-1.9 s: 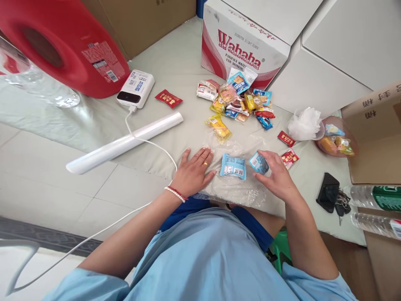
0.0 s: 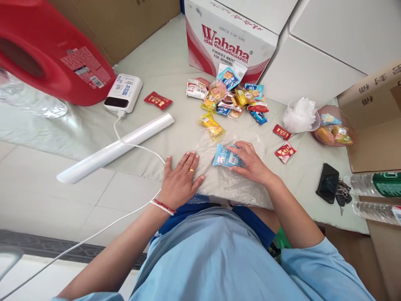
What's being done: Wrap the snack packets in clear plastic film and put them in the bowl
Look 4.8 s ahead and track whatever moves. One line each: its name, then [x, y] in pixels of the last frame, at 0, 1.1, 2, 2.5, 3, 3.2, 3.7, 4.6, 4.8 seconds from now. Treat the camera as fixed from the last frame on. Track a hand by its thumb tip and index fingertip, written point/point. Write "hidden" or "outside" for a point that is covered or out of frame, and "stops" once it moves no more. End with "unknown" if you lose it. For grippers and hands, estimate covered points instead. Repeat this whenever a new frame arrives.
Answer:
light blue snack packet: [232, 157] [223, 161] [226, 162] [227, 162] [230, 163] stops
clear plastic film sheet: [229, 176] [229, 176] [229, 176] [229, 176] [229, 176] [231, 175] [227, 160] [221, 162] [223, 157]
left hand: [203, 175]/[202, 154] [202, 175]/[201, 155] [191, 177]/[195, 164] [179, 188]/[202, 178] [189, 190]/[196, 186] [190, 180]/[194, 181] [197, 156]/[196, 158] [219, 188]/[228, 181] [233, 172]/[239, 164]
right hand: [228, 169]/[224, 146] [217, 172]/[217, 151] [222, 170]/[224, 151] [223, 175]/[224, 151] [247, 206]/[243, 190] [259, 187]/[253, 186] [246, 163]/[246, 160] [235, 155]/[238, 153] [236, 153]/[238, 152]

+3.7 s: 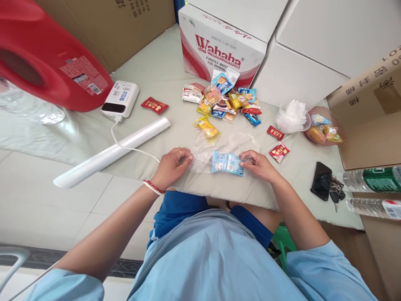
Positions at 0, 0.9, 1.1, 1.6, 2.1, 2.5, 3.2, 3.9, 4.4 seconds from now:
light blue snack packet: [227, 164] [227, 164] [229, 162] [232, 162] [232, 161] [224, 161] [220, 160] [220, 158] [216, 158]
clear plastic film sheet: [221, 159] [215, 161] [217, 156] [222, 151] [217, 150] [208, 153] [214, 158] [230, 167] [215, 160]
left hand: [193, 157]/[192, 160] [215, 188]/[224, 181] [229, 172]/[235, 165] [231, 166]/[234, 161] [230, 165]/[233, 162] [214, 166]/[221, 165] [211, 154]/[214, 151] [226, 178]/[232, 170] [214, 168]/[219, 164]
right hand: [241, 163]/[242, 160] [230, 156]/[233, 154] [232, 154]/[234, 153] [239, 138]/[238, 132] [235, 150]/[230, 150] [226, 174]/[216, 162] [225, 175]/[212, 173] [243, 171]/[244, 170] [223, 153]/[223, 157]

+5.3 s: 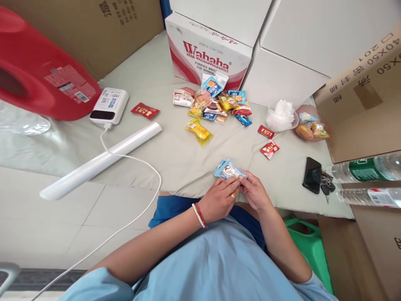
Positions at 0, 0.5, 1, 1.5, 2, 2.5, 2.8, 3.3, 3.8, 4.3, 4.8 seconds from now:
light blue snack packet: [229, 171] [313, 140] [315, 132] [316, 127] stops
clear plastic film sheet: [229, 171] [313, 140] [315, 132] [316, 127] stops
clear plastic film sheet: hidden hidden hidden [280, 110] [300, 115] [216, 175] [222, 183] [217, 177] [225, 171] [223, 170] [234, 175]
left hand: [235, 197]/[243, 188] [188, 176]/[193, 168] [187, 175]/[195, 166] [187, 176]/[194, 168] [188, 175]/[193, 172] [210, 170]/[209, 172] [208, 173]/[208, 175] [199, 167]/[209, 171] [211, 176]/[210, 176] [205, 168]/[204, 164] [211, 177]/[215, 172]
right hand: [238, 176]/[234, 173] [318, 140]/[321, 142] unknown

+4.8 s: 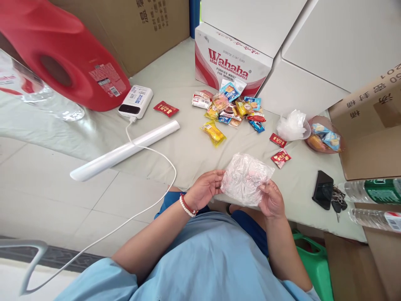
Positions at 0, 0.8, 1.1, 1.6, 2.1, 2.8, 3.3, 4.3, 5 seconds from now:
clear plastic film sheet: [246, 179] [237, 171] [233, 173] [229, 171] [226, 195] [234, 172] stops
white and brown snack packet: [229, 111] [229, 111] [229, 111] [229, 111] [229, 111] [229, 111] [229, 111] [236, 111] [231, 162]
left hand: [223, 177]/[227, 174] [222, 176]/[219, 176] [201, 170]/[197, 171] [203, 170]/[196, 174] [214, 176]/[207, 170] [224, 172]/[227, 168] [220, 173]/[220, 156] [217, 172]/[216, 155] [218, 175]/[216, 155]
right hand: [260, 186]/[256, 178] [250, 176]/[248, 177] [267, 183]/[267, 186] [238, 186]/[237, 180] [237, 177]/[239, 181] [254, 169]/[254, 173] [236, 177]/[234, 162] [242, 118]/[242, 110] [235, 173]/[234, 156]

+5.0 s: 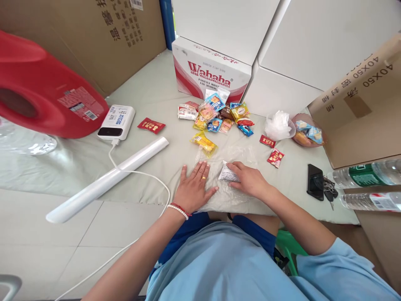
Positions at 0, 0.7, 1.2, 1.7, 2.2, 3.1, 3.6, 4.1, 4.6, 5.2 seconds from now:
clear plastic film sheet: [229, 181] [229, 181] [229, 181] [229, 181] [229, 181] [229, 181] [229, 181] [235, 182] [231, 171] [224, 167]
blue cracker packet: [215, 102] [215, 102] [222, 128] [233, 175] [230, 175] [228, 175] [232, 175] stops
left hand: [216, 186]/[212, 165] [218, 187]/[212, 165] [217, 187]/[212, 166] [216, 186]/[211, 165] [216, 186]/[212, 166] [216, 186]/[211, 166] [198, 187]/[205, 173] [197, 198]/[199, 196] [196, 173]/[193, 173] [233, 183]/[241, 174]
right hand: [233, 181]/[229, 163] [229, 163]/[223, 151] [224, 128]/[221, 127] [230, 168]/[225, 164] [235, 184]/[227, 165] [232, 183]/[223, 165] [239, 190]/[234, 169] [256, 197]/[250, 196] [249, 166]/[248, 167] [240, 169]/[231, 168]

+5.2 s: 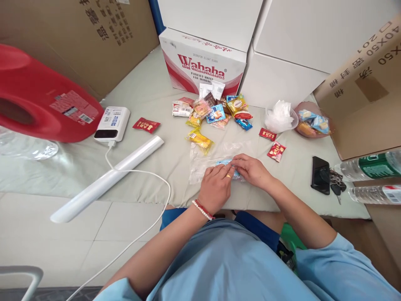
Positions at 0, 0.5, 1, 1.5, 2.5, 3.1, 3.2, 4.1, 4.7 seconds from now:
clear plastic film sheet: [216, 165] [224, 162] [212, 165] [220, 170] [233, 167] [237, 169] [235, 169] [234, 169] [271, 159]
white and brown snack packet: hidden hidden hidden hidden hidden hidden hidden [235, 172] [277, 157]
left hand: [228, 180]/[237, 171] [228, 174]/[234, 170] [228, 175]/[232, 171] [199, 165]/[201, 157] [228, 163]/[229, 167] [232, 179]/[235, 174] [233, 179]/[235, 174] [239, 182]/[243, 175] [197, 185]/[204, 174]
right hand: [236, 166]/[228, 164] [224, 149]/[223, 143] [230, 166]/[222, 166] [229, 177]/[218, 176] [233, 182]/[221, 185] [246, 166]/[246, 168] [242, 163]/[242, 165] [248, 168]/[238, 169] [278, 162]/[277, 156]

